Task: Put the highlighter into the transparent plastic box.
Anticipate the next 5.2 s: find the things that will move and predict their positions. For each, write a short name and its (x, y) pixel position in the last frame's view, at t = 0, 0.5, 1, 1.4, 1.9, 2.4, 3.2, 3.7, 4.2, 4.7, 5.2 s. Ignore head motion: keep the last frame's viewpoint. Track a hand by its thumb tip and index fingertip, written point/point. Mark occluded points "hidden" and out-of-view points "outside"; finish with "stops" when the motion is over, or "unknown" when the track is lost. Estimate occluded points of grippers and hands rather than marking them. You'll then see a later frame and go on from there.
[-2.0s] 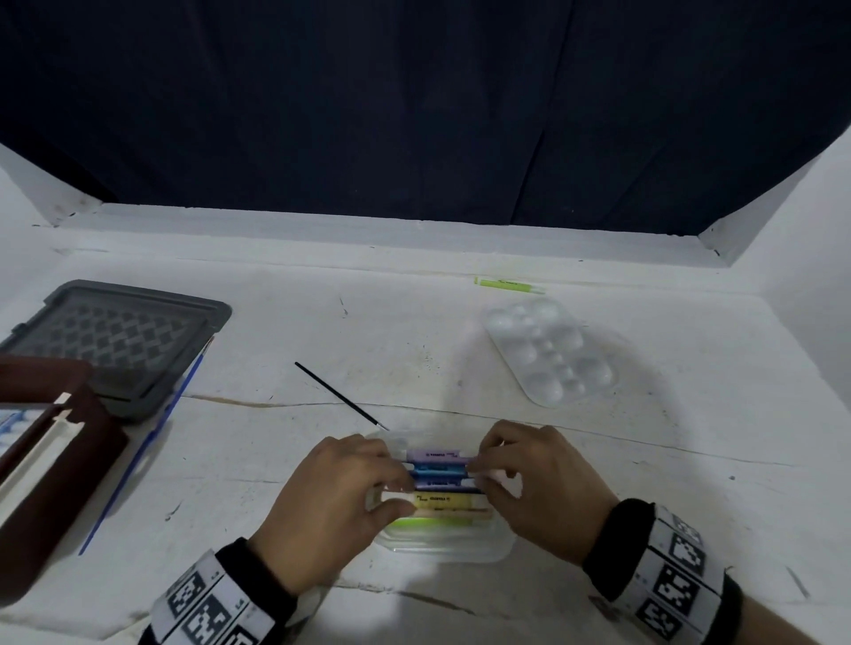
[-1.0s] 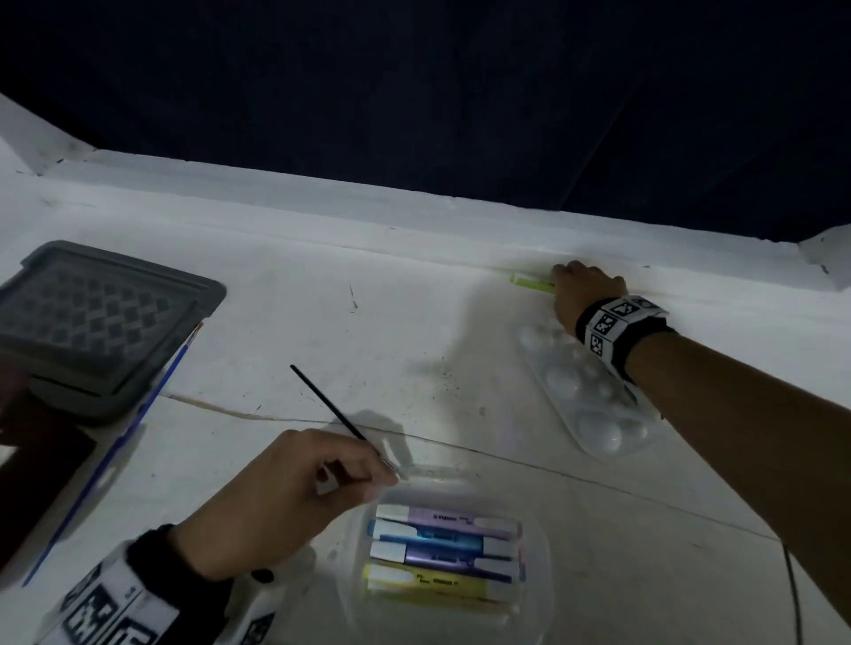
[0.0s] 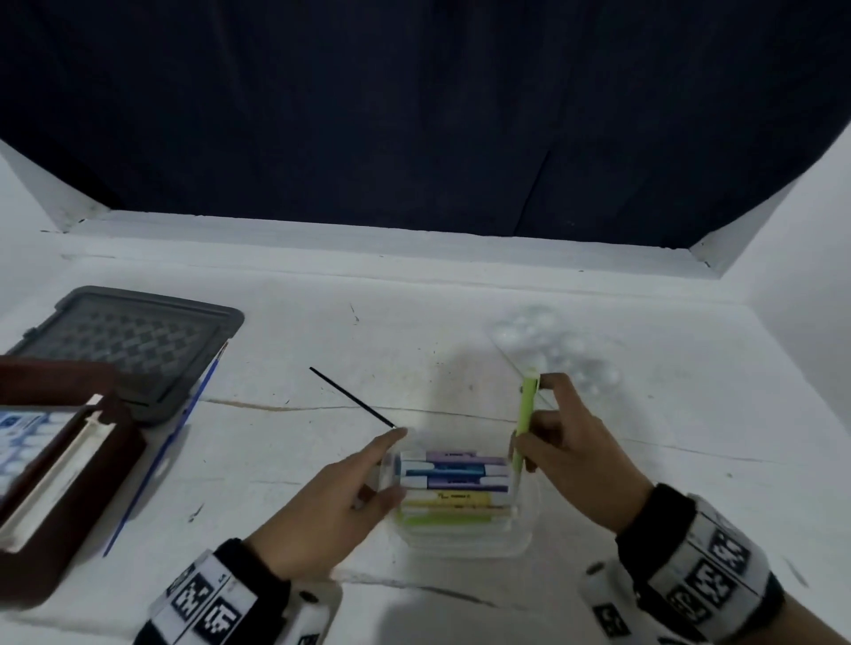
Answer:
green highlighter: (525, 415) (487, 454) (427, 446) (380, 464) (392, 449) (493, 467) (499, 468) (394, 438) (400, 437) (398, 471) (337, 480)
transparent plastic box: (457, 496) (409, 499) (367, 491) (372, 493) (395, 479) (415, 479) (438, 485) (346, 459) (348, 460) (354, 458) (347, 456)
white plastic lid: (468, 515) (468, 515) (468, 515) (468, 515) (468, 515) (468, 515) (441, 496) (350, 470) stops
left hand: (409, 486)/(416, 422) (350, 480)/(372, 426) (303, 481)/(316, 430) (321, 486)/(331, 429) (366, 480)/(368, 425) (357, 457)/(375, 449) (385, 460)/(398, 453) (296, 449)/(310, 428) (307, 480)/(317, 425) (319, 472)/(322, 415) (308, 467)/(312, 408)
right hand: (514, 436)/(522, 398) (480, 468)/(484, 453) (429, 457)/(428, 438) (397, 484)/(387, 460) (410, 467)/(400, 453) (486, 460)/(494, 468) (492, 449)/(485, 459) (384, 428)/(388, 433) (393, 442)/(408, 428) (400, 469)/(404, 470) (362, 481)/(355, 466)

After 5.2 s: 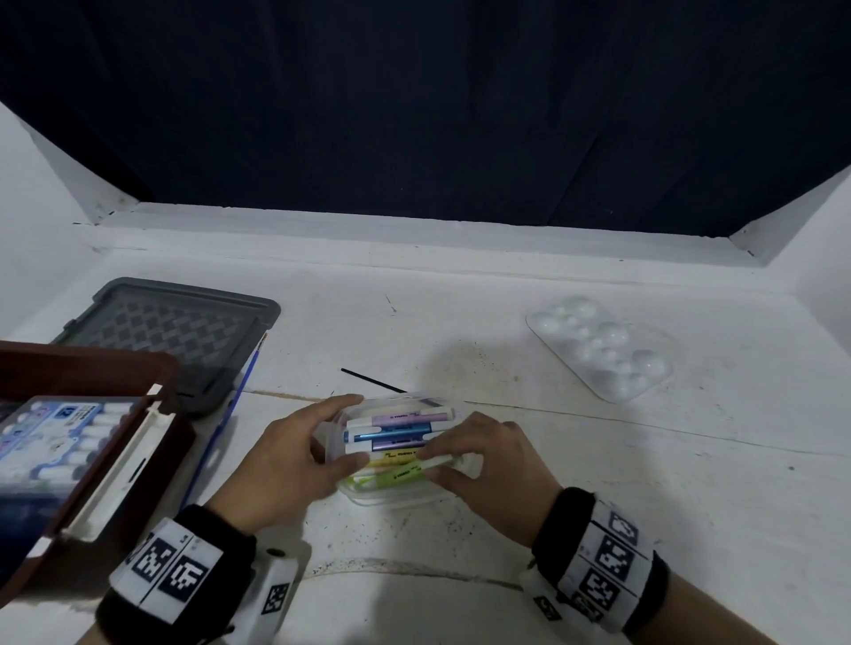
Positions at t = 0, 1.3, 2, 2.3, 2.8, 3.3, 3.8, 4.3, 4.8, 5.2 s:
green highlighter: (400, 472) (393, 473) (402, 473) (402, 473) (407, 474) (384, 455) (415, 481) hidden hidden hidden
transparent plastic box: (398, 448) (396, 451) (396, 447) (395, 447) (403, 449) (378, 429) (413, 457) (442, 452) stops
white plastic lid: (403, 461) (403, 461) (403, 461) (403, 461) (414, 458) (436, 443) (495, 348) (443, 444) stops
left hand: (365, 459)/(365, 399) (359, 438)/(368, 402) (383, 459)/(380, 427) (379, 469)/(379, 423) (348, 453)/(360, 426) (317, 427)/(333, 393) (360, 449)/(376, 419) (379, 411)/(396, 398) (395, 414)/(401, 404) (391, 462)/(394, 408)
right hand: (425, 473)/(417, 457) (425, 465)/(429, 458) (424, 456)/(431, 455) (427, 450)/(433, 450) (475, 435)/(467, 424) (483, 421)/(490, 405) (547, 382)/(561, 357) (501, 442)/(492, 416) (493, 415)/(499, 384) (490, 452)/(496, 409)

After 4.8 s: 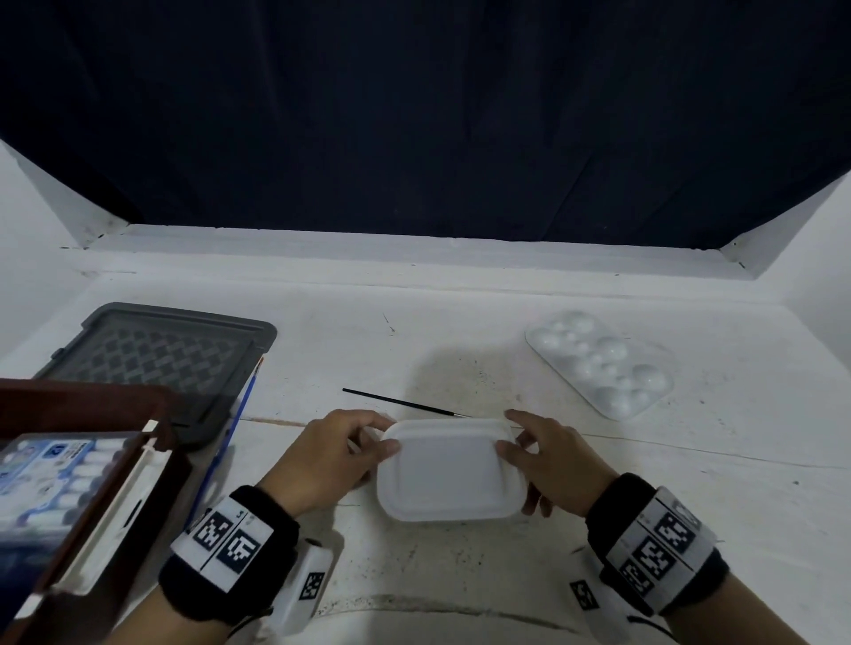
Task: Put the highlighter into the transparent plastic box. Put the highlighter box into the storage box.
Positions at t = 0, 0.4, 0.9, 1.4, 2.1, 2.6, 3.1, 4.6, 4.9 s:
transparent plastic box: (449, 476) (449, 477) (450, 476) (452, 477) (470, 498) (484, 491) (493, 495) (478, 478) (463, 486)
white plastic lid: (451, 468) (449, 469) (450, 469) (452, 470) (470, 493) (484, 485) (493, 488) (481, 470) (466, 478)
left hand: (398, 442)/(404, 431) (396, 493)/(398, 436) (402, 485)/(403, 434) (391, 448)/(387, 445) (417, 462)/(410, 484) (440, 433)/(427, 462) (436, 431)/(436, 428) (358, 525)/(351, 539) (160, 572)/(174, 577)
right hand: (499, 439)/(502, 406) (497, 478)/(500, 432) (498, 472)/(499, 427) (490, 418)/(507, 429) (513, 429)/(515, 441) (516, 433)/(521, 402) (520, 454)/(502, 415) (471, 536)/(486, 408) (456, 557)/(470, 418)

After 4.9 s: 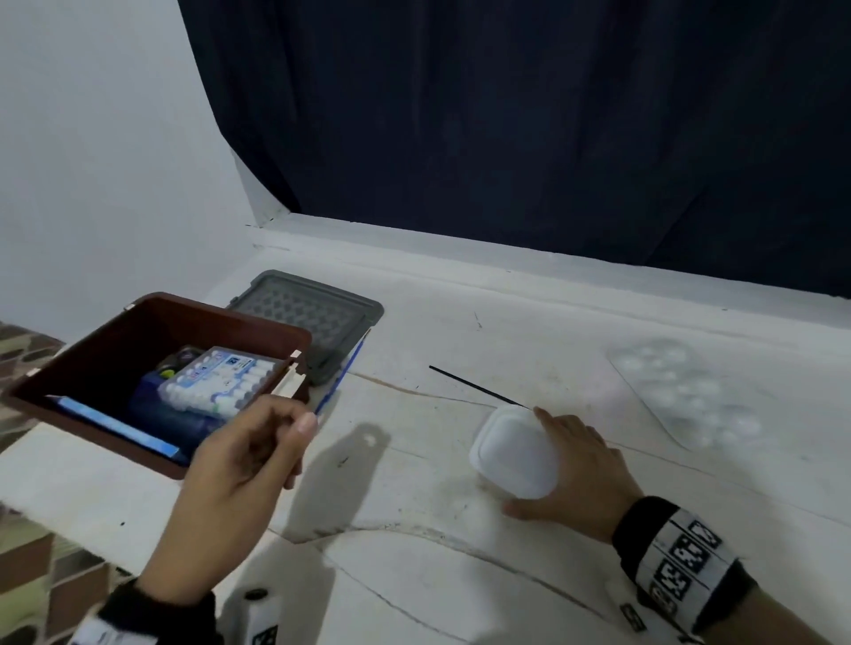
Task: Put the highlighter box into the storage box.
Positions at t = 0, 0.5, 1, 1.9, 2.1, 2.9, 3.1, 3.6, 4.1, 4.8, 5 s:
transparent plastic box: (519, 459) (327, 371) (245, 347) (205, 346) (199, 352) (208, 393) (212, 394) (216, 395) stops
white plastic lid: (523, 452) (331, 366) (249, 338) (208, 340) (202, 344) (208, 387) (211, 388) (216, 390) stops
clear marker case with blue label: (219, 382) (219, 382) (235, 386) (170, 366) (163, 365) (185, 367) (187, 368) (178, 366) (178, 368) (172, 364) (172, 364)
left hand: (312, 420)/(312, 434) (72, 361)/(90, 361) (169, 385)/(219, 372) (58, 374)/(157, 364) (74, 378)/(144, 364) (95, 382)/(154, 381) (96, 390)/(148, 386) (90, 392)/(160, 366) (88, 390)/(161, 377) (144, 377)/(169, 373) (219, 397)/(236, 394)
right hand: (502, 509)/(536, 407) (262, 423)/(351, 326) (164, 374)/(258, 302) (121, 369)/(218, 322) (119, 374)/(206, 330) (130, 430)/(201, 371) (134, 426)/(204, 376) (155, 401)/(215, 379) (154, 407)/(221, 375) (279, 402)/(281, 390) (398, 436)/(395, 424)

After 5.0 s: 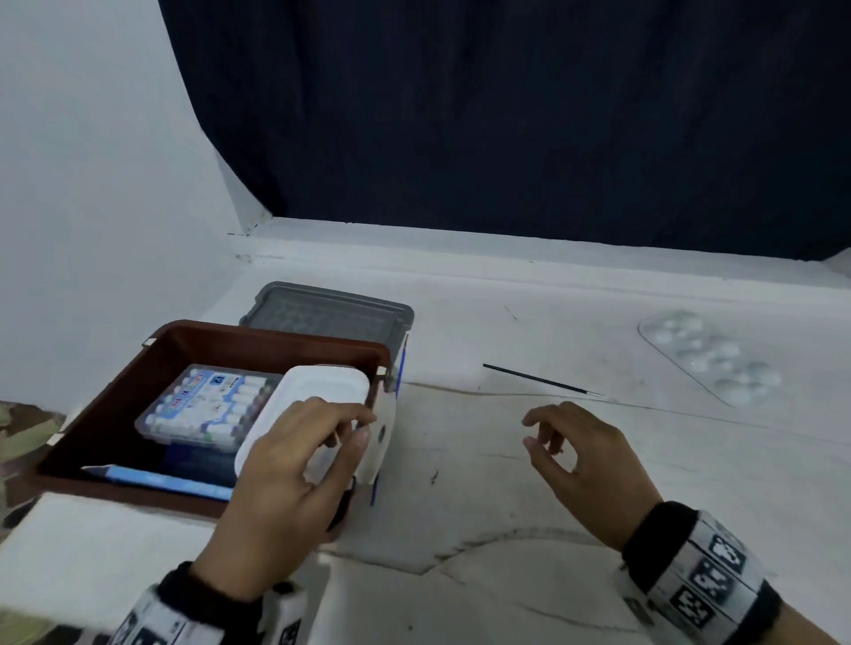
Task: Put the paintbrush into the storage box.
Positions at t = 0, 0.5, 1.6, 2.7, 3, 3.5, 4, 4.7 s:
black paintbrush: (545, 382) (545, 382) (623, 457) (622, 429) (611, 443) (626, 461) (667, 377) (719, 229)
blue paintbrush: (378, 476) hidden (451, 490) (456, 374) (555, 416) (626, 439) (666, 379) (737, 252)
blue paintbrush: (402, 366) (402, 366) (402, 366) (442, 377) (536, 414) (606, 440) (644, 379) (675, 259)
left hand: (363, 433)/(374, 426) (472, 436)/(480, 431) (437, 549)/(442, 545) (461, 381)/(439, 380) (552, 420)/(551, 433) (624, 447)/(635, 480) (686, 405)/(692, 426) (613, 284)/(679, 271)
right hand: (526, 441)/(522, 430) (587, 422)/(570, 385) (636, 439)/(619, 451) (621, 408)/(624, 414) (610, 426)/(614, 428) (622, 432)/(629, 442) (661, 363)/(660, 387) (742, 172)/(735, 201)

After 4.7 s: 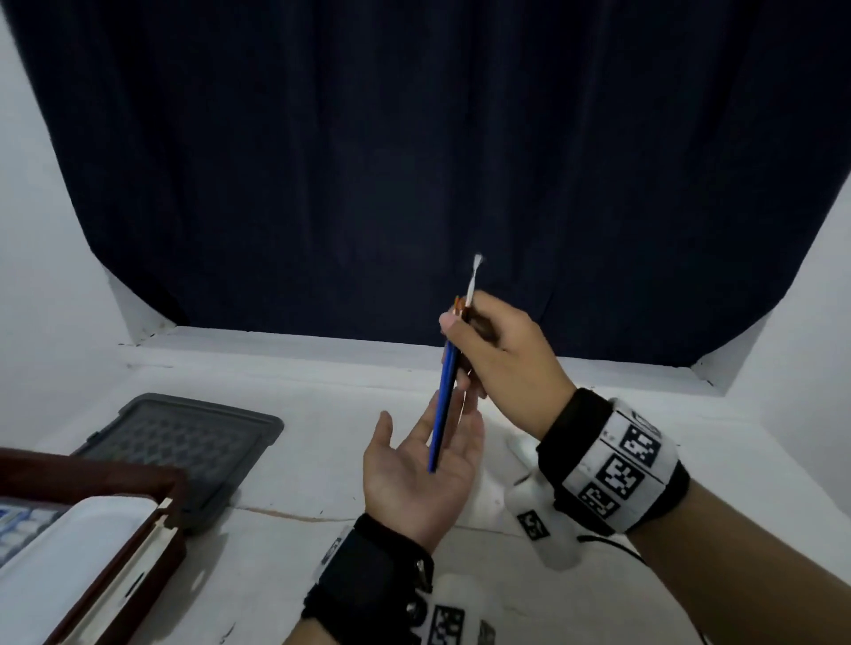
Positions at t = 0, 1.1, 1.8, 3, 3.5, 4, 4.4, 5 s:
black paintbrush: (459, 359) (250, 428) (24, 495) (48, 572) (51, 569) (65, 571) (50, 571) (48, 579)
blue paintbrush: (444, 386) (225, 443) (12, 508) (45, 559) (47, 564) (63, 567) (50, 567) (50, 573)
blue paintbrush: (448, 383) (228, 448) (1, 509) (39, 560) (44, 565) (62, 568) (50, 568) (52, 574)
left hand: (395, 407)/(457, 394) (127, 441)/(172, 431) outside outside outside outside outside outside
right hand: (446, 314)/(454, 337) (236, 397)/(234, 411) outside/(22, 479) (4, 570)/(41, 555) (14, 572)/(47, 542) (44, 573)/(61, 564) (22, 581)/(46, 549) (93, 544)/(80, 544)

